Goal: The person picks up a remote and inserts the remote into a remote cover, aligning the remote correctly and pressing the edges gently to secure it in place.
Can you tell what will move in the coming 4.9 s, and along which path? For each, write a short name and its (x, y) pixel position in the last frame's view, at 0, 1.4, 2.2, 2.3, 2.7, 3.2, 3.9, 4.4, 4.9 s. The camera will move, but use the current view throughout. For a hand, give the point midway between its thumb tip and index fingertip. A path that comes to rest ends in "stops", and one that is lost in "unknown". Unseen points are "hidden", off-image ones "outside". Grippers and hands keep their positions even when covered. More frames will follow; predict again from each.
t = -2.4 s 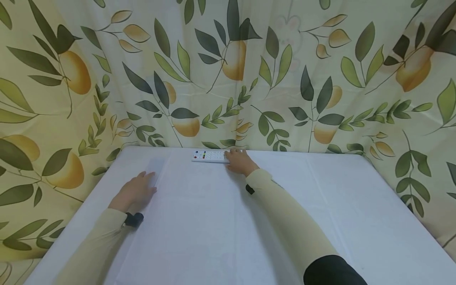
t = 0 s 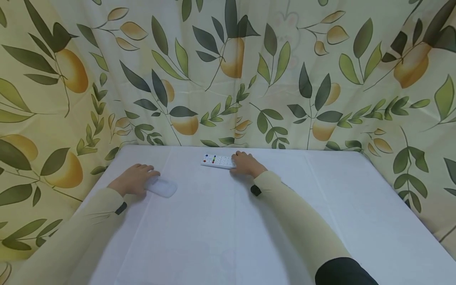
white remote control: (222, 162) (236, 162) (239, 166) (240, 166) (240, 165) (237, 169) (219, 174) (216, 180) (219, 181)
translucent remote cover: (155, 184) (173, 186) (177, 187) (177, 187) (180, 187) (188, 188) stops
left hand: (161, 182) (177, 183) (181, 186) (182, 186) (185, 186) (192, 188) (197, 189) (197, 183) (200, 182)
right hand: (240, 164) (254, 162) (256, 169) (256, 168) (254, 165) (252, 170) (235, 174) (233, 178) (234, 180)

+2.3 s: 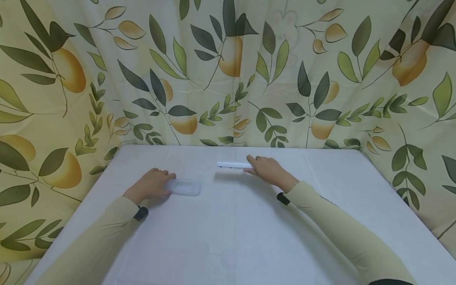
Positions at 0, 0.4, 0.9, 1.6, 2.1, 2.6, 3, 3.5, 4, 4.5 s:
white remote control: (239, 165) (239, 164) (236, 169) (218, 173) (216, 179) (218, 180) (218, 181) (218, 184) (215, 187) (213, 188)
translucent remote cover: (177, 187) (179, 187) (187, 187) stops
left hand: (181, 185) (184, 186) (192, 187) (196, 188) (196, 182) (199, 182) (200, 181) (202, 179) (202, 179) (196, 190)
right hand: (255, 167) (253, 164) (251, 168) (234, 173) (233, 177) (233, 179) (234, 180) (234, 183) (230, 188) (229, 189)

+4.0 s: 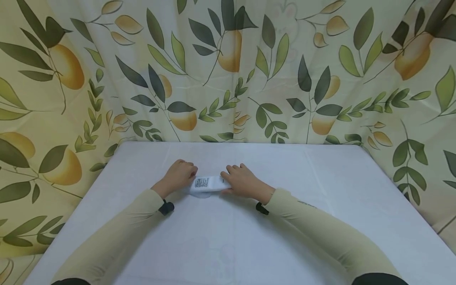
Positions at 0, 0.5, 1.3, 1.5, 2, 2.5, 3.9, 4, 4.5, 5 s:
white remote control: (214, 184) (213, 184) (213, 185) (212, 186) (212, 186) (220, 173) (224, 141) (225, 141) (230, 148) (228, 156)
translucent remote cover: (190, 188) (187, 187) (184, 186) (185, 187) (185, 186) (195, 167) (191, 120) (192, 121) (197, 140) (197, 152)
left hand: (202, 176) (196, 187) (205, 188) (201, 180) (202, 175) (208, 159) (218, 146) (218, 147) (210, 135) (210, 143)
right hand: (230, 184) (229, 186) (226, 187) (228, 188) (230, 187) (234, 174) (241, 148) (242, 148) (248, 150) (243, 157)

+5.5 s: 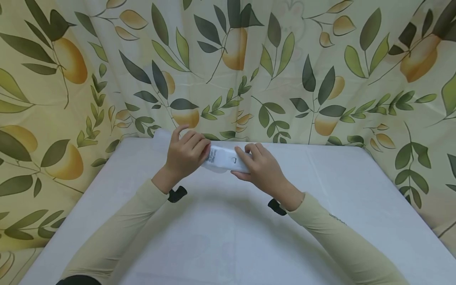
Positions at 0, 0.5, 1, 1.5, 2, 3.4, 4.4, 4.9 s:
white remote control: (229, 158) (233, 133) (229, 133) (229, 135) (233, 149) (233, 156) (233, 127) (232, 125)
translucent remote cover: (195, 150) (200, 111) (198, 102) (200, 112) (201, 138) (201, 154) (205, 107) (205, 108)
left hand: (215, 142) (216, 137) (219, 134) (223, 141) (224, 135) (227, 143) (228, 135) (233, 138)
right hand: (242, 160) (251, 142) (248, 142) (247, 144) (250, 154) (250, 158) (254, 135) (251, 133)

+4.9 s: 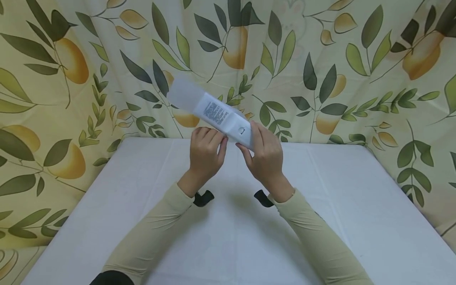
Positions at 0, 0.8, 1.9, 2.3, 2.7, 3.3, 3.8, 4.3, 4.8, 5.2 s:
white remote control: (232, 124) (234, 146) (239, 163) (239, 165) (239, 161) (239, 154) (236, 158) (238, 153) (234, 136) (232, 134)
translucent remote cover: (206, 107) (215, 138) (217, 160) (217, 161) (219, 157) (221, 148) (222, 155) (224, 149) (220, 126) (220, 125)
left hand: (233, 137) (231, 149) (235, 155) (236, 154) (237, 152) (230, 144) (227, 152) (230, 147) stops
right hand: (252, 132) (254, 151) (264, 164) (260, 166) (259, 163) (262, 158) (261, 156) (262, 156) (258, 147) (256, 148)

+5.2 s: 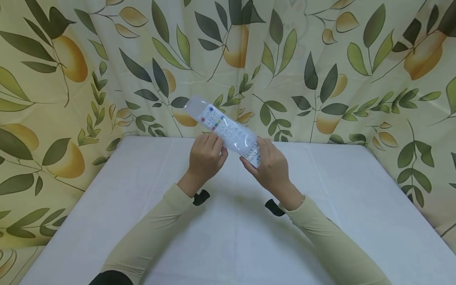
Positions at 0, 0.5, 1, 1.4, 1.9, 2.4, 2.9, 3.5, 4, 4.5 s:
white remote control: (233, 134) (233, 134) (238, 144) (237, 157) (229, 159) (231, 177) (235, 171) (232, 166) (239, 168) (227, 181)
translucent remote cover: (220, 124) (222, 126) (226, 138) (225, 154) (217, 158) (223, 177) (227, 169) (226, 164) (233, 165) (221, 181)
left hand: (230, 143) (237, 147) (228, 131) (243, 147) (243, 149) (245, 168) (248, 180) (254, 182) (246, 167) (251, 171)
right hand: (256, 148) (259, 147) (264, 152) (259, 159) (254, 161) (257, 177) (260, 176) (260, 174) (265, 171) (257, 182)

